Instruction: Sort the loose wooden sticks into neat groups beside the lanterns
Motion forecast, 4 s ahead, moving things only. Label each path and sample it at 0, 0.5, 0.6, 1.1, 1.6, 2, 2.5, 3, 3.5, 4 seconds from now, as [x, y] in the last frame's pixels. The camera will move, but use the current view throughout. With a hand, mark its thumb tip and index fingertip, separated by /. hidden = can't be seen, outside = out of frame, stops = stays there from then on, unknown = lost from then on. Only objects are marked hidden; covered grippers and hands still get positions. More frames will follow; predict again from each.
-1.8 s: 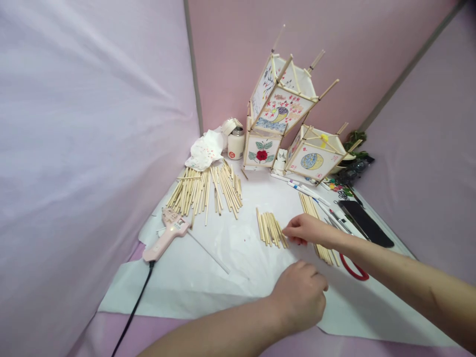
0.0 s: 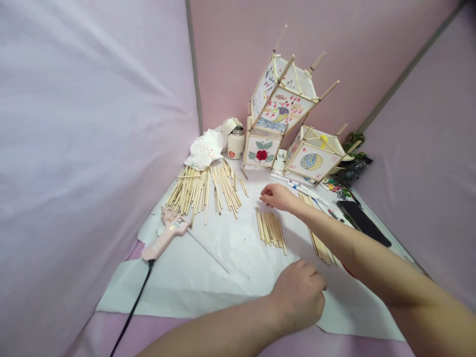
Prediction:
short wooden stick: [242, 184] [245, 184] [254, 191] [291, 232] [286, 234] stops
short wooden stick: hidden hidden hidden hidden [235, 182] [235, 180] [241, 180] [247, 180] [269, 202] [299, 233]
right hand: [263, 199]/[262, 199] [246, 189]/[248, 187] [253, 191]/[254, 192] [292, 233]/[295, 233] [281, 220]/[280, 220] [234, 182]/[238, 184] unknown

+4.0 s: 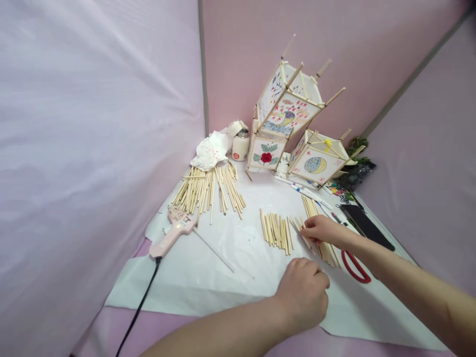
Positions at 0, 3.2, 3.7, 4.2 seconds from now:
short wooden stick: hidden hidden [268, 186] [300, 231]

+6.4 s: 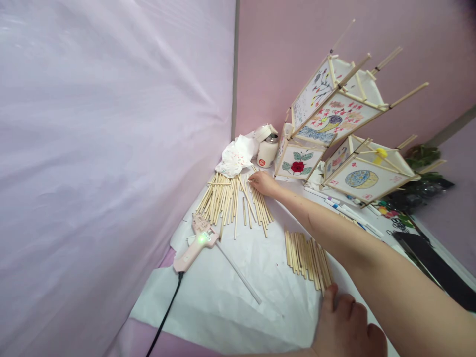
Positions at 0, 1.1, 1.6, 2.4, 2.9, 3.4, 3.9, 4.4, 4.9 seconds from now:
short wooden stick: hidden hidden hidden [330, 230] [340, 271] [326, 261] hidden hidden hidden

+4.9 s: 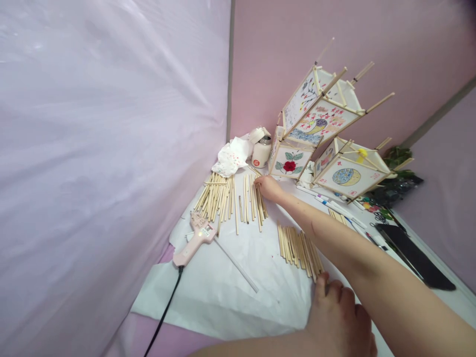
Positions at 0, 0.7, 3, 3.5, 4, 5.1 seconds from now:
short wooden stick: [216, 183] [216, 183] [216, 183] [216, 183] [216, 183] [248, 181]
right hand: [262, 185]/[252, 185] [252, 187]/[238, 186] [226, 164]/[223, 159] [230, 179]/[228, 181] [231, 180]/[230, 182] [257, 185]/[256, 186]

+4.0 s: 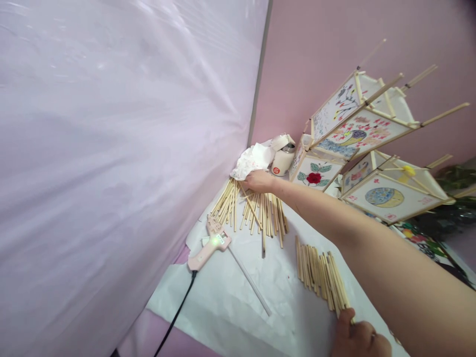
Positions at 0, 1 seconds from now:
short wooden stick: [246, 195] [273, 195]
right hand: [250, 186]/[248, 187] [277, 194]/[276, 196]

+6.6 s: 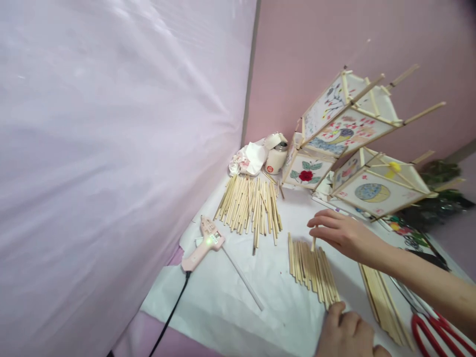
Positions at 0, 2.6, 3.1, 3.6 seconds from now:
right hand: [319, 233]/[308, 237] [245, 189]/[241, 191] [237, 194]/[240, 197] [270, 198]/[268, 193]

